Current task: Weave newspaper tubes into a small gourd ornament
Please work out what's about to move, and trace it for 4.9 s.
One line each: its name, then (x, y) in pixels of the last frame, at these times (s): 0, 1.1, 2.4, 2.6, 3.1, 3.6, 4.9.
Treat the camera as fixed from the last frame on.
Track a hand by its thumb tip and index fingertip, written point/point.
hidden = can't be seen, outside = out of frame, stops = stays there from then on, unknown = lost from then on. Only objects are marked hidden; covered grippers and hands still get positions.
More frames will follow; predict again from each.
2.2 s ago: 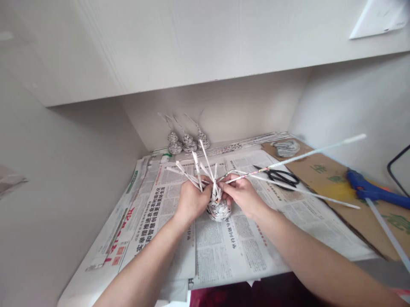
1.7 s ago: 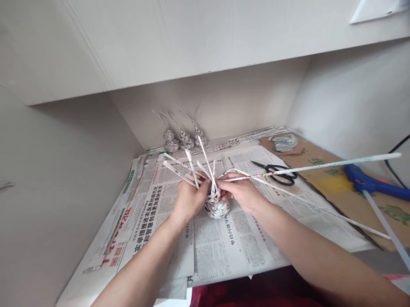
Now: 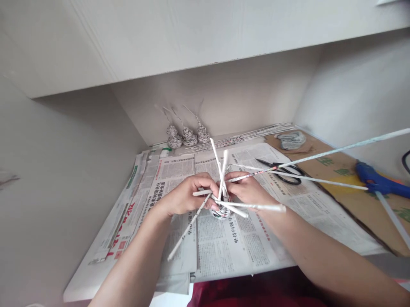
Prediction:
left hand: (220, 209)/(219, 198) (220, 184)/(219, 180) (218, 189)/(218, 178) (217, 188)/(216, 182) (217, 187)/(222, 179) (217, 189)/(218, 177) (218, 187)/(217, 176)
right hand: (221, 186)/(221, 184) (221, 183)/(223, 183) (221, 184)/(222, 183) (221, 184)/(222, 183) (226, 171)/(228, 179) (222, 180)/(223, 180) (221, 183)/(220, 181)

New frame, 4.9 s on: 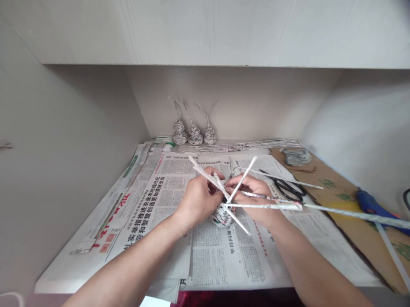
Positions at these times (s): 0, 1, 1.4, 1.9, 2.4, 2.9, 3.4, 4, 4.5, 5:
left hand: (223, 192)/(223, 181) (225, 193)/(228, 191) (220, 191)/(226, 191) (220, 191)/(226, 192) (220, 193)/(223, 184) (219, 190)/(222, 186) (227, 193)/(227, 184) (217, 192)/(224, 191) (217, 185)/(222, 183) (222, 193)/(226, 190)
right hand: (227, 189)/(226, 186) (232, 180)/(231, 164) (232, 190)/(232, 188) unknown

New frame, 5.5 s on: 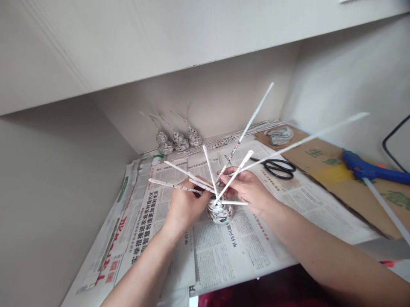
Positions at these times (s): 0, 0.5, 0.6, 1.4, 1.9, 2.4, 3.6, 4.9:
left hand: (208, 190)/(214, 186) (211, 191)/(212, 187) (211, 192)/(214, 186) (211, 195)/(216, 186) (210, 191)/(214, 187) (212, 193)/(218, 190) (215, 195)/(222, 196) (225, 198)/(224, 184)
right hand: (220, 177)/(222, 177) (214, 189)/(215, 188) (214, 188)/(216, 189) (221, 193)/(219, 194) (221, 178)/(224, 180) (220, 179)/(223, 181) (223, 189)/(225, 186) (216, 188)/(213, 187)

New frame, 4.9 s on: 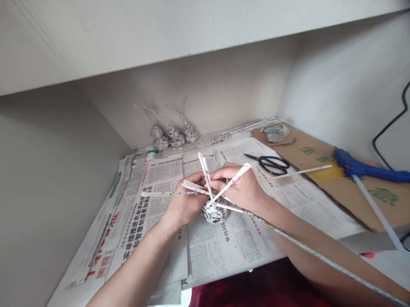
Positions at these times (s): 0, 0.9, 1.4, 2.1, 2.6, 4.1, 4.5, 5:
partly woven newspaper gourd with protruding tubes: (215, 209) (206, 197) (208, 200) (213, 199) (214, 198) (215, 199) stops
left hand: (219, 193)/(218, 180) (197, 179)/(198, 170) (200, 180)/(205, 177) (205, 182)/(206, 182) (201, 183)/(205, 184) (210, 185)/(211, 176) (211, 183)/(210, 180) (212, 184)/(217, 184)
right hand: (210, 183)/(207, 182) (210, 179)/(207, 168) (210, 177)/(213, 180) (212, 178)/(216, 180) (212, 177)/(215, 175) (214, 183)/(213, 181) (216, 175)/(220, 175) (216, 173)/(216, 176)

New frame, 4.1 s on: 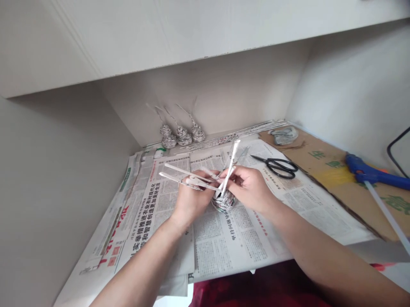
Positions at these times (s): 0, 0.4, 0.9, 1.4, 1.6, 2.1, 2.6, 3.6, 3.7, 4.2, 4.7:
left hand: (219, 184)/(220, 176) (220, 182)/(219, 179) (221, 183)/(226, 184) (215, 183)/(226, 180) (215, 183)/(225, 180) (214, 182)/(220, 179) (217, 182)/(220, 180) (215, 176)/(216, 179) (214, 176)/(215, 178) (215, 180)/(218, 179) (210, 174)/(214, 175)
right hand: (223, 182)/(221, 181) (224, 174)/(229, 175) (225, 172)/(225, 175) (223, 180)/(224, 175) (223, 178)/(224, 174) (222, 182)/(222, 173) (226, 182)/(220, 176) (222, 182)/(224, 185) (222, 182)/(225, 186) (220, 182)/(222, 183) (220, 179)/(223, 179)

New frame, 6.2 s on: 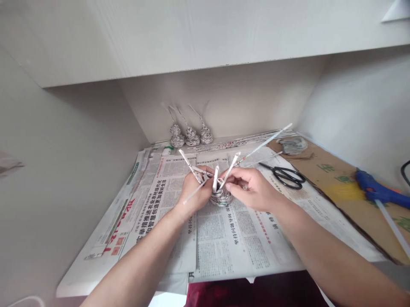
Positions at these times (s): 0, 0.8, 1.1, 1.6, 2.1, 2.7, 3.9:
left hand: (213, 180)/(217, 177) (214, 179)/(218, 177) (214, 179)/(221, 176) (217, 181)/(222, 179) (215, 181)/(224, 183) (213, 182)/(224, 185) (214, 182)/(220, 180)
right hand: (226, 186)/(216, 185) (225, 175)/(225, 172) (225, 178)/(222, 175) (227, 175)/(226, 175) (229, 175)/(224, 174) (228, 177)/(222, 177) (228, 177)/(227, 181)

